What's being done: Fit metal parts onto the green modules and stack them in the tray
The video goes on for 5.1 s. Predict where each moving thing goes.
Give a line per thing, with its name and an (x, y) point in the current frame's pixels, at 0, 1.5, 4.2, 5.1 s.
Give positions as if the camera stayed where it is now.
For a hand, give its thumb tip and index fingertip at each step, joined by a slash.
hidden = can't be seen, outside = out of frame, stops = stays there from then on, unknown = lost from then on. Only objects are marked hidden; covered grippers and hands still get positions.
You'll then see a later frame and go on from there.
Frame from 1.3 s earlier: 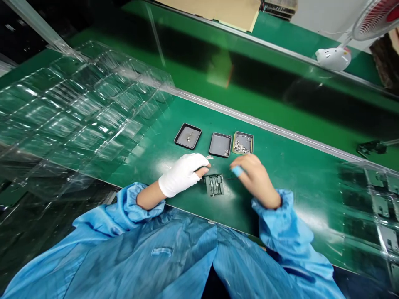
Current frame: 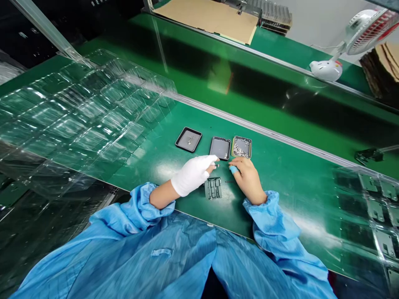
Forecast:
left hand: (214, 164)/(218, 163) (214, 184)/(217, 181) unknown
right hand: (231, 167)/(227, 166) (219, 185)/(214, 184) unknown

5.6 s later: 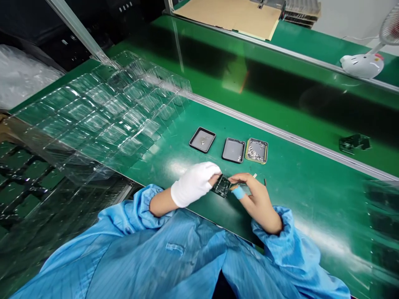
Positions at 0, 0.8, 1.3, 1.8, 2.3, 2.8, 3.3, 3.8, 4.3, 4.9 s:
green module: (222, 186) (222, 185) (223, 187) (224, 190) (224, 186) (224, 188) (218, 179) stops
left hand: (217, 173)/(218, 176) (222, 195)/(226, 172) (226, 196)/(227, 180) (224, 199)/(229, 182) (227, 184)/(231, 180) (225, 193)/(227, 177) (221, 186)/(220, 168) (221, 186)/(221, 167) (215, 170)/(216, 156) (219, 186)/(224, 169)
right hand: (233, 188)/(229, 181) (238, 186)/(237, 187) (234, 190)/(232, 190) (234, 187)/(232, 189) (232, 188)/(231, 189) (240, 180)/(237, 178) (240, 155)/(239, 155) (242, 151)/(237, 151) (236, 150)/(236, 149) (229, 180)/(227, 182)

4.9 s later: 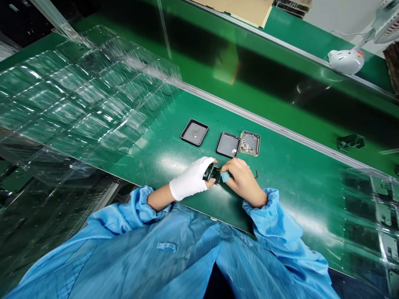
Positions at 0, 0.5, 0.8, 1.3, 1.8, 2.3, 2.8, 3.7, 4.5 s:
green module: (213, 174) (214, 178) (212, 180) (213, 177) (216, 179) (215, 180) (217, 179) stops
black hex key: (256, 175) (256, 175) (256, 175) (256, 175) (229, 177) (227, 179) hidden hidden (258, 185)
left hand: (213, 179)/(217, 162) (213, 182)/(219, 168) (213, 176)/(214, 172) (214, 177)/(215, 162) (209, 189)/(212, 171) (210, 189)/(214, 172) (213, 189)/(214, 173) (214, 175)/(215, 171) (219, 176)/(224, 171)
right hand: (223, 173)/(221, 175) (226, 174)/(220, 173) (223, 177)/(217, 176) (227, 177)/(223, 177) (236, 181)/(230, 179) (234, 183)/(227, 182) (236, 183)/(231, 183) (242, 174)/(240, 175) (225, 175)/(224, 175)

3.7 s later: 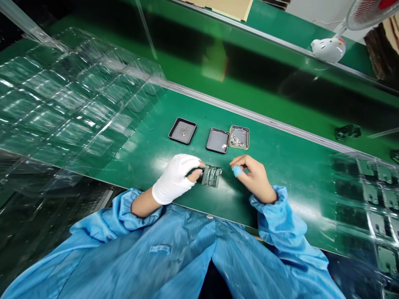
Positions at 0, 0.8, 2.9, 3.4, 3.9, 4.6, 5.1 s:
green module: hidden hidden hidden (68, 45) (208, 173) stops
left hand: (203, 171)/(205, 167) (210, 171)/(215, 167) unknown
right hand: (232, 167)/(230, 169) (216, 170)/(214, 171) unknown

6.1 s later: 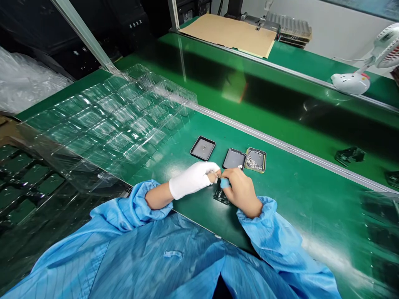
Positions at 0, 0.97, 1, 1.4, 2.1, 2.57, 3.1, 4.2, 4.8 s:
left hand: (217, 177)/(217, 181) (219, 175)/(218, 177) (218, 174)/(217, 176) (215, 175)/(219, 174) (225, 203)/(222, 200) (224, 196)/(229, 184) (222, 199)/(231, 186) (223, 193)/(227, 185) (222, 189)/(225, 183)
right hand: (228, 179)/(222, 178) (230, 174)/(226, 173) (230, 173)/(227, 173) (231, 181)/(231, 181) (230, 202)/(228, 205) (233, 192)/(230, 193) (233, 192)/(231, 193) (233, 196)/(227, 188) (238, 184)/(232, 182)

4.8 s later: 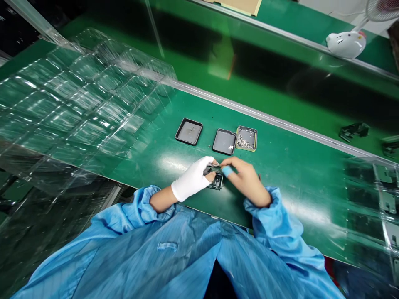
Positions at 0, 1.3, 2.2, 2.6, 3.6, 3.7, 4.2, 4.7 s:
black hex key: (259, 176) (259, 176) (259, 176) (259, 176) (236, 176) (233, 171) (229, 167) (228, 165)
left hand: (214, 171)/(216, 165) (215, 178)/(208, 184) (214, 181)/(219, 168) (212, 173)/(214, 170) (208, 181)/(216, 161) stops
right hand: (229, 164)/(223, 163) (219, 182)/(220, 184) (227, 175)/(222, 174) (224, 175)/(217, 174) (245, 180)/(240, 180) (240, 176)/(235, 176) (235, 176)/(228, 175) (234, 176)/(228, 175)

